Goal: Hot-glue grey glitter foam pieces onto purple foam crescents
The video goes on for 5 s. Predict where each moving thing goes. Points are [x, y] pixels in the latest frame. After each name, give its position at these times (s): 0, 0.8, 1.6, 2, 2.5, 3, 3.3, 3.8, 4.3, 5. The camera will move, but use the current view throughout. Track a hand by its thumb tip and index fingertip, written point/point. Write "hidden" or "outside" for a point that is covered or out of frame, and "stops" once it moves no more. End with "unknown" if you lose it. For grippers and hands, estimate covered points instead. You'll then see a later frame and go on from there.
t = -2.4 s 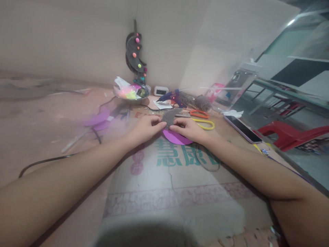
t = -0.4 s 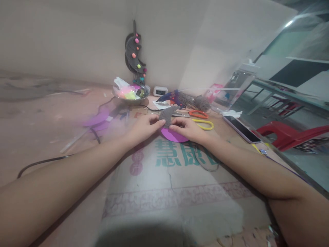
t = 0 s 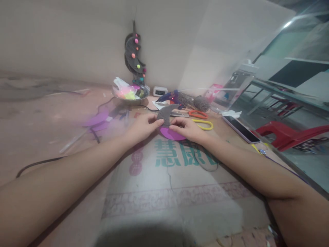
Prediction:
left hand: [164, 121]/[162, 126] [163, 117]/[159, 124] [162, 118]/[160, 124] [162, 117]/[160, 124] [163, 118]/[160, 124] [162, 116]/[160, 123] [162, 116]/[159, 123] [162, 116]/[160, 123] [162, 117]/[160, 122] [170, 125]/[165, 123]
right hand: [169, 128]/[171, 129] [171, 125]/[172, 126] [171, 121]/[174, 128] [171, 126]/[172, 125] [171, 123]/[175, 128] [169, 129]/[172, 128] [171, 125]/[172, 127] [172, 122]/[174, 128] [170, 126]/[173, 127] [170, 127]/[172, 128]

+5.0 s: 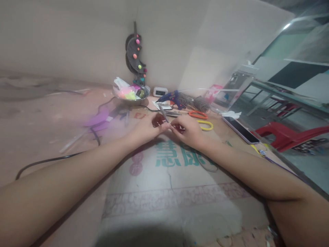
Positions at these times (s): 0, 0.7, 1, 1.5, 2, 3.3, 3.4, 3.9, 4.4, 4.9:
purple and grey foam crescent: [167, 120] [166, 119] [167, 119] [165, 120] [164, 119] [160, 115] [162, 117] [164, 122] [166, 134] [166, 135]
left hand: [170, 125]/[165, 123] [160, 117]/[160, 121] [163, 118]/[161, 123] [162, 115]/[158, 126] [161, 114]/[157, 123] [158, 111]/[154, 120] [159, 112]/[156, 121] [162, 117]/[157, 126] [169, 128]/[168, 124] [168, 132]/[166, 131]
right hand: [171, 127]/[172, 128] [178, 117]/[176, 114] [173, 120]/[174, 126] [170, 126]/[173, 132] [169, 129]/[170, 131] [172, 126]/[170, 120] [168, 134]/[166, 124] [168, 129]/[168, 129] [170, 125]/[169, 126] [169, 126]/[168, 127]

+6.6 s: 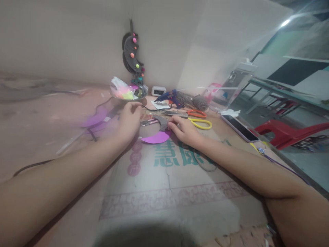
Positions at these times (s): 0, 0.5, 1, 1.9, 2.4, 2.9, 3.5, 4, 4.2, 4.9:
purple and grey foam crescent: [163, 130] [164, 131] [163, 135] [165, 133] [166, 129] [164, 125] [158, 118] [160, 120] [163, 124] [170, 117]
left hand: [140, 108]/[141, 107] [157, 123]/[158, 113] [158, 126]/[160, 117] [157, 120]/[159, 116] [161, 117]/[160, 114] [163, 119]/[155, 129] [155, 112]/[150, 122] [158, 114]/[152, 124] [162, 117]/[155, 126] [164, 123]/[162, 127]
right hand: [169, 124]/[169, 127] [172, 120]/[171, 124] [167, 126]/[164, 123] [167, 126]/[166, 124] [171, 120]/[172, 123] [171, 119]/[170, 121] [177, 119]/[172, 123] [175, 113]/[169, 116] [167, 124]/[165, 124] [173, 117]/[175, 125]

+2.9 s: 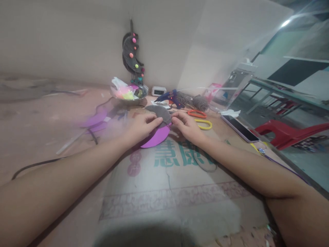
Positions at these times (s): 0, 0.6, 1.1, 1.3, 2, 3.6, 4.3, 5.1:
purple and grey foam crescent: [164, 125] [158, 118] [160, 120] [163, 124] [170, 117] [191, 101] [172, 116] [170, 119]
left hand: [163, 119]/[155, 129] [155, 112]/[151, 122] [158, 114]/[152, 124] [162, 117]/[155, 126] [164, 123]/[162, 127] [147, 107]/[146, 111] [156, 114]/[156, 119] [166, 124]/[164, 123]
right hand: [171, 119]/[170, 121] [177, 119]/[173, 123] [175, 114]/[169, 116] [167, 124]/[165, 124] [173, 117]/[175, 125] [195, 100]/[194, 109] [176, 114]/[178, 122] [173, 118]/[176, 125]

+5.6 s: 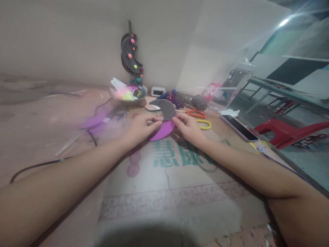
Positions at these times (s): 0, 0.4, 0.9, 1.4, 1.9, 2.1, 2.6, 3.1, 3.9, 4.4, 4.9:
purple and grey foam crescent: [169, 119] [169, 120] [169, 119] [165, 124] [159, 119] stops
dark blue hot glue gun: [169, 96] [169, 96] [169, 96] [169, 96] [169, 96] [169, 96] [169, 96] [169, 96] [175, 85] [180, 104] [176, 117]
left hand: [162, 123]/[162, 126] [158, 117]/[157, 122] [156, 116]/[155, 118] [163, 119]/[159, 125] [156, 115]/[154, 121] stops
right hand: [172, 118]/[174, 125] [173, 118]/[174, 125] [173, 118]/[174, 125] [168, 125]/[171, 130] [173, 121]/[173, 126] [175, 120]/[176, 126] [180, 110]/[177, 115] [184, 105]/[186, 96] [177, 97]/[180, 95] [184, 117]/[183, 121] [181, 127]/[181, 129]

